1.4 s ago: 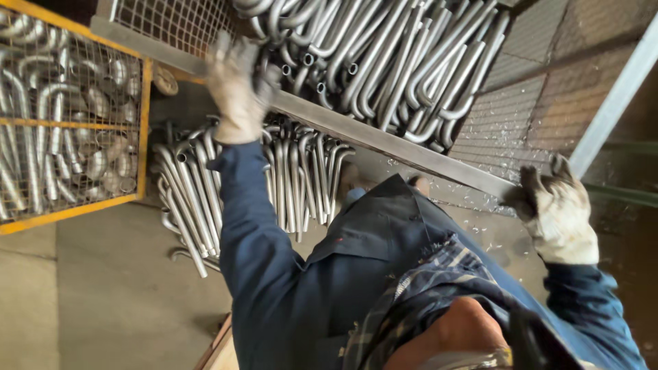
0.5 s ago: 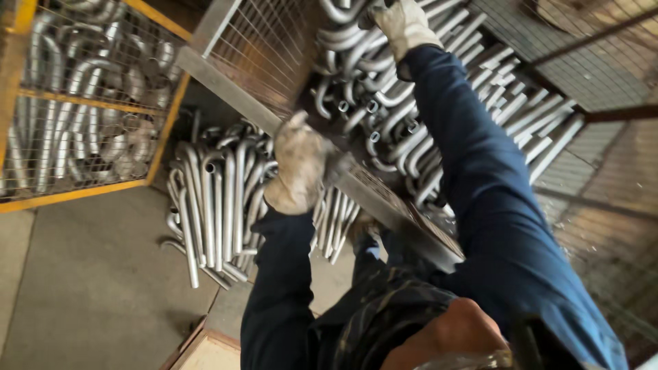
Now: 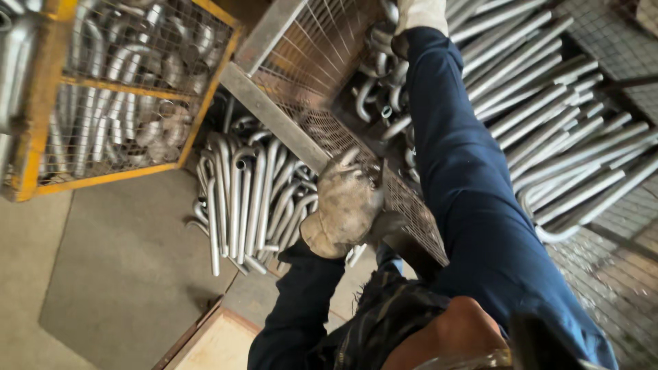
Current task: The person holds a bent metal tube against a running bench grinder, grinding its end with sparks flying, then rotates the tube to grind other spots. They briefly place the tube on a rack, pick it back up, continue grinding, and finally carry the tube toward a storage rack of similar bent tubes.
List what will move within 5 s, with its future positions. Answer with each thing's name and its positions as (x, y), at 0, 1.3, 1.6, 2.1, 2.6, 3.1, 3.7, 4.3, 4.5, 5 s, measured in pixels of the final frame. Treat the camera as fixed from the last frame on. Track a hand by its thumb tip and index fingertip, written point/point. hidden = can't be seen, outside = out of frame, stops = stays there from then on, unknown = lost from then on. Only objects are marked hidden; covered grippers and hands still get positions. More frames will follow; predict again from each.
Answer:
left hand: (391, 201)/(373, 200) (398, 192)/(373, 205) (402, 201)/(377, 204) (411, 194)/(382, 188) (546, 314)/(522, 313) outside outside outside outside outside

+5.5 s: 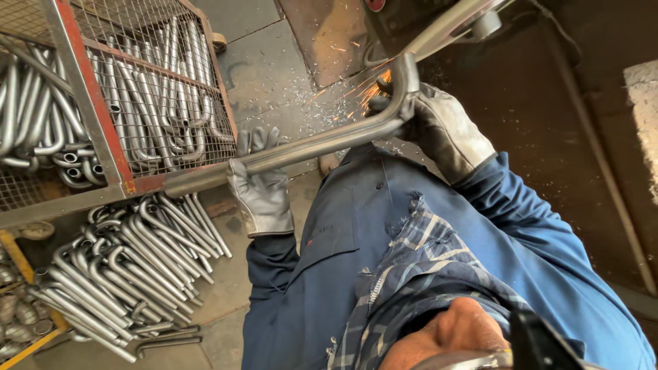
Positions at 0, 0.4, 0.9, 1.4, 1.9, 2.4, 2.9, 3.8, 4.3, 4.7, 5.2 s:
bent steel tube: (308, 147) (314, 149) (317, 152) (322, 149) (315, 146) (315, 142) (324, 140) (328, 143) (322, 139) stops
left hand: (233, 163)/(245, 135) (236, 161)/(249, 133) (243, 169)/(254, 140) (246, 169)/(257, 138) (234, 173)/(243, 135) (229, 166)/(237, 126) (238, 164)/(246, 124) (245, 168)/(252, 127) (235, 160)/(245, 120) (244, 153)/(253, 113) (238, 152)/(251, 113)
right hand: (407, 91)/(390, 90) (408, 102)/(394, 97) (420, 96)/(398, 91) (424, 83)/(402, 82) (422, 84)/(395, 81) (429, 76)/(401, 75) (434, 76)/(407, 75) (439, 79)/(411, 77) (436, 74)/(409, 75) (448, 76)/(420, 79) (444, 79)/(417, 72)

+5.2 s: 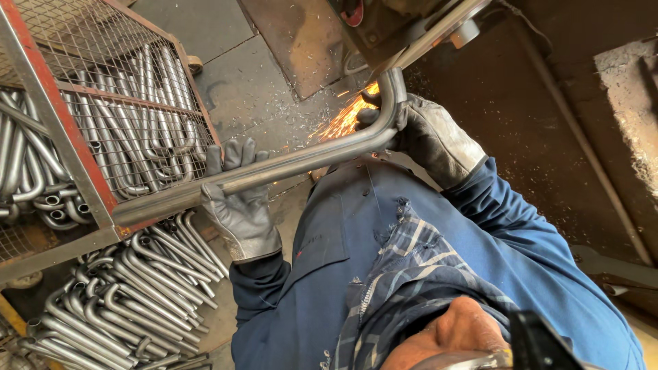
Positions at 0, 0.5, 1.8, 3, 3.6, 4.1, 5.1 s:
bent steel tube: (288, 165) (268, 167) (231, 134) (310, 173) (340, 156) (389, 164) (372, 159)
left hand: (205, 191)/(215, 150) (190, 187)/(199, 147) (179, 129)/(185, 88) (242, 193)/(246, 167) (311, 157)/(308, 142) (399, 114)/(397, 107) (381, 141)/(372, 112)
right hand: (392, 104)/(369, 96) (385, 113)/(362, 103) (396, 105)/(367, 112) (382, 129)/(365, 121) (379, 155)/(366, 127) (392, 132)/(393, 122) (394, 128)/(383, 128)

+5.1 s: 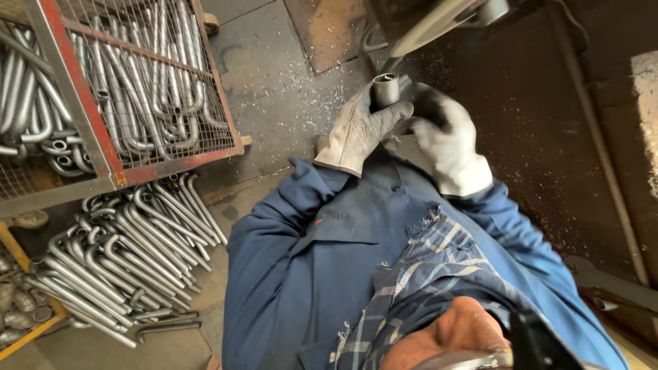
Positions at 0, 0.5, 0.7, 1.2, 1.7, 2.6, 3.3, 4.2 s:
bent steel tube: (396, 128) (467, 134) (495, 135) (517, 124) (546, 108) (413, 121) (328, 145) (319, 123)
left hand: (412, 106)/(404, 73) (383, 77)/(444, 76) (382, 71)/(439, 74) (371, 80)/(414, 66) (377, 79)/(412, 63) (392, 139)/(406, 117) (253, 160)/(276, 136) (241, 110)/(255, 93)
right hand: (426, 96)/(413, 95) (528, 136)/(497, 126) (564, 145)/(545, 128) (594, 116)/(571, 104) (648, 100)/(620, 73) (435, 135)/(432, 118) (398, 141)/(385, 110) (411, 108)/(401, 94)

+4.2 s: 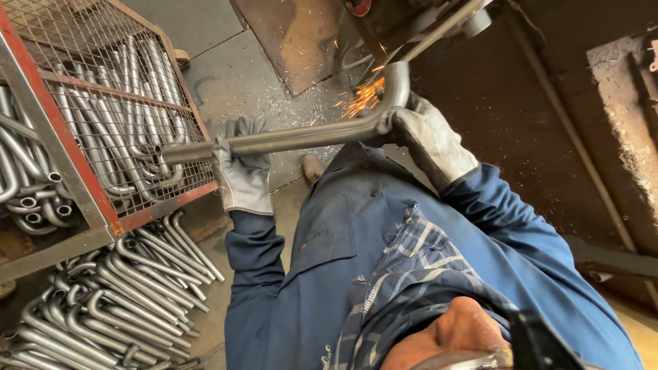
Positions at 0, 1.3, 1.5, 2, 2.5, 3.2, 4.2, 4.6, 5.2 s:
bent steel tube: (300, 138) (305, 134) (299, 135) (295, 138) (281, 138) (265, 152) (253, 171) (281, 156) (284, 137)
left hand: (217, 135)/(229, 116) (217, 133)/(231, 113) (211, 129)/(226, 112) (205, 134)/(217, 113) (191, 136)/(202, 108) (181, 172)/(168, 141) (191, 185)/(167, 159) (207, 163)/(208, 137) (205, 128)/(220, 112)
right hand: (390, 112)/(377, 101) (410, 120)/(392, 118) (403, 121)/(392, 125) (407, 123)/(390, 105) (407, 121)/(393, 116) (390, 138)/(372, 84) (390, 122)/(372, 85) (387, 114)/(372, 109) (392, 108)/(385, 116)

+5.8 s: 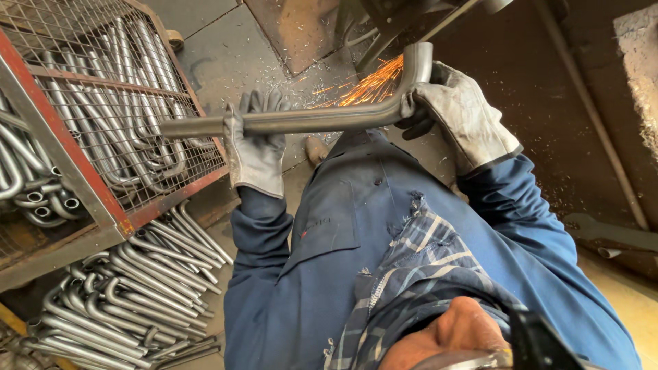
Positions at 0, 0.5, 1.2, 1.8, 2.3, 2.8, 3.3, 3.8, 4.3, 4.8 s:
bent steel tube: (311, 120) (299, 122) (252, 144) (235, 193) (224, 197) (241, 186) (265, 150) (300, 136) (409, 98) (505, 77)
left hand: (230, 106)/(244, 89) (215, 117)/(226, 92) (173, 144)/(155, 111) (173, 272)/(142, 240) (276, 359)/(254, 337) (279, 335)/(266, 309) (182, 153)/(176, 130) (232, 103)/(249, 86) (392, 118)/(386, 100) (417, 68)/(419, 64)
right hand: (414, 90)/(405, 86) (423, 98)/(410, 91) (392, 108)/(395, 118) (377, 110)/(367, 90) (387, 136)/(364, 75) (373, 111)/(356, 97) (428, 107)/(431, 67) (356, 152)/(319, 107) (377, 117)/(389, 98) (419, 68)/(444, 55)

